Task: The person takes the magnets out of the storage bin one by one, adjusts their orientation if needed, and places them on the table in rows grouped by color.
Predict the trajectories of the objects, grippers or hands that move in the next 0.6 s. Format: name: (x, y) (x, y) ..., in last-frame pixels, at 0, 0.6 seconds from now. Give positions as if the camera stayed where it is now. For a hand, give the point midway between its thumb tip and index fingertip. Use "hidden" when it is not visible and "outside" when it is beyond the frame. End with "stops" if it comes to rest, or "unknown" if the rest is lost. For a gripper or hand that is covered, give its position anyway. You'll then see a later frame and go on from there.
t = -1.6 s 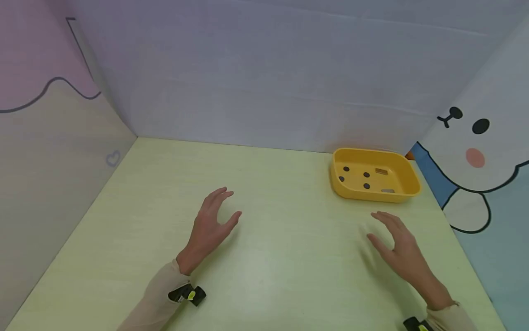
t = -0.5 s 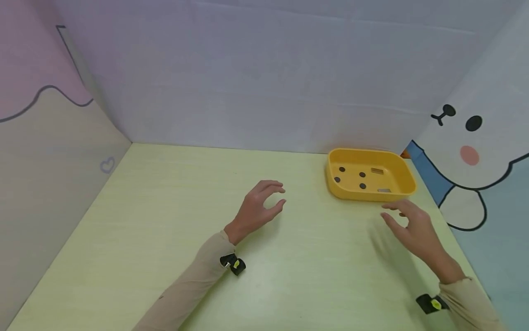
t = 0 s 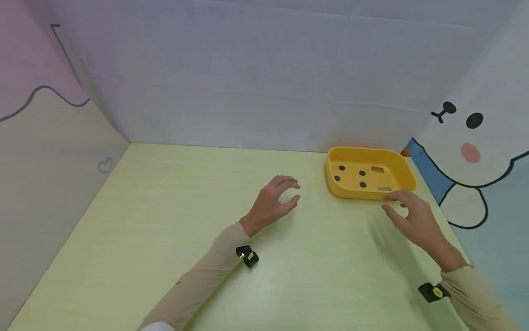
left hand: (297, 193) (318, 188)
right hand: (381, 203) (377, 188)

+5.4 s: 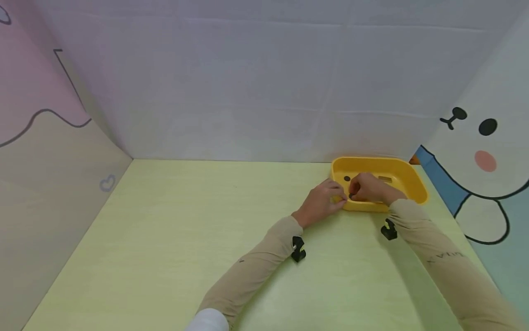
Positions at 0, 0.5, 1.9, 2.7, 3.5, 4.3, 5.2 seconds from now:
round black magnet: (351, 196) hidden (353, 189) (372, 192) (381, 208) (364, 225) (357, 233)
right hand: (350, 197) (348, 195) (348, 192) (369, 194) (378, 210) (363, 227) (354, 235)

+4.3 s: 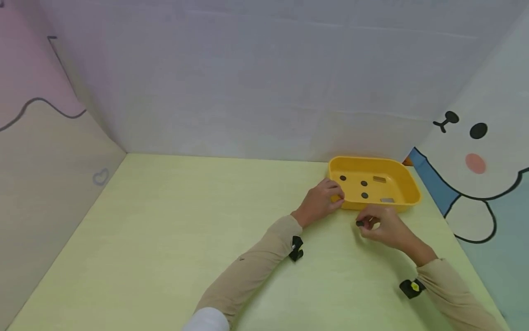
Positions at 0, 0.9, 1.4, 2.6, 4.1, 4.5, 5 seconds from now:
round black magnet: (360, 223) (352, 231) stops
right hand: (358, 225) (349, 233) (348, 232) (357, 223) (371, 193) (370, 190) (368, 190)

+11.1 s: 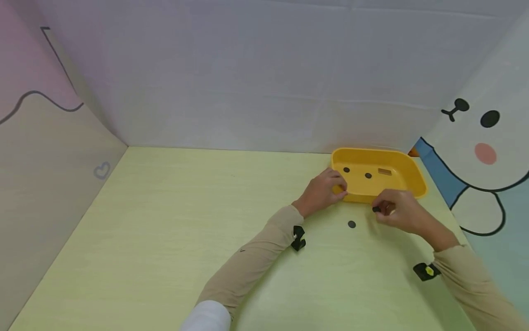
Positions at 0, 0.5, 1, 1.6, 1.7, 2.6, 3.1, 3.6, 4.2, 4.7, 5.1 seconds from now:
round black magnet: (376, 209) (369, 216) (363, 223) (362, 223) (362, 223) (364, 226) stops
right hand: (373, 212) (365, 219) (359, 225) (358, 226) (358, 226) (360, 227) (366, 217) (375, 198) (378, 187) (377, 180) (378, 178)

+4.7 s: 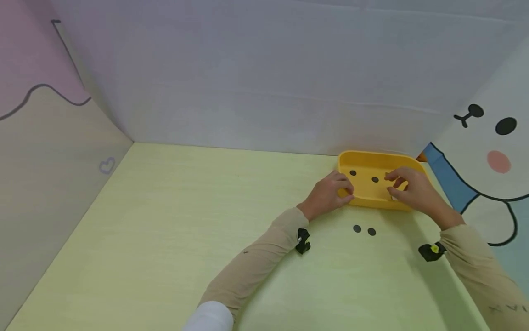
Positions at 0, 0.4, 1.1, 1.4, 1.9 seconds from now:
right hand: (385, 185) (386, 181) (379, 177) (375, 177) (372, 179)

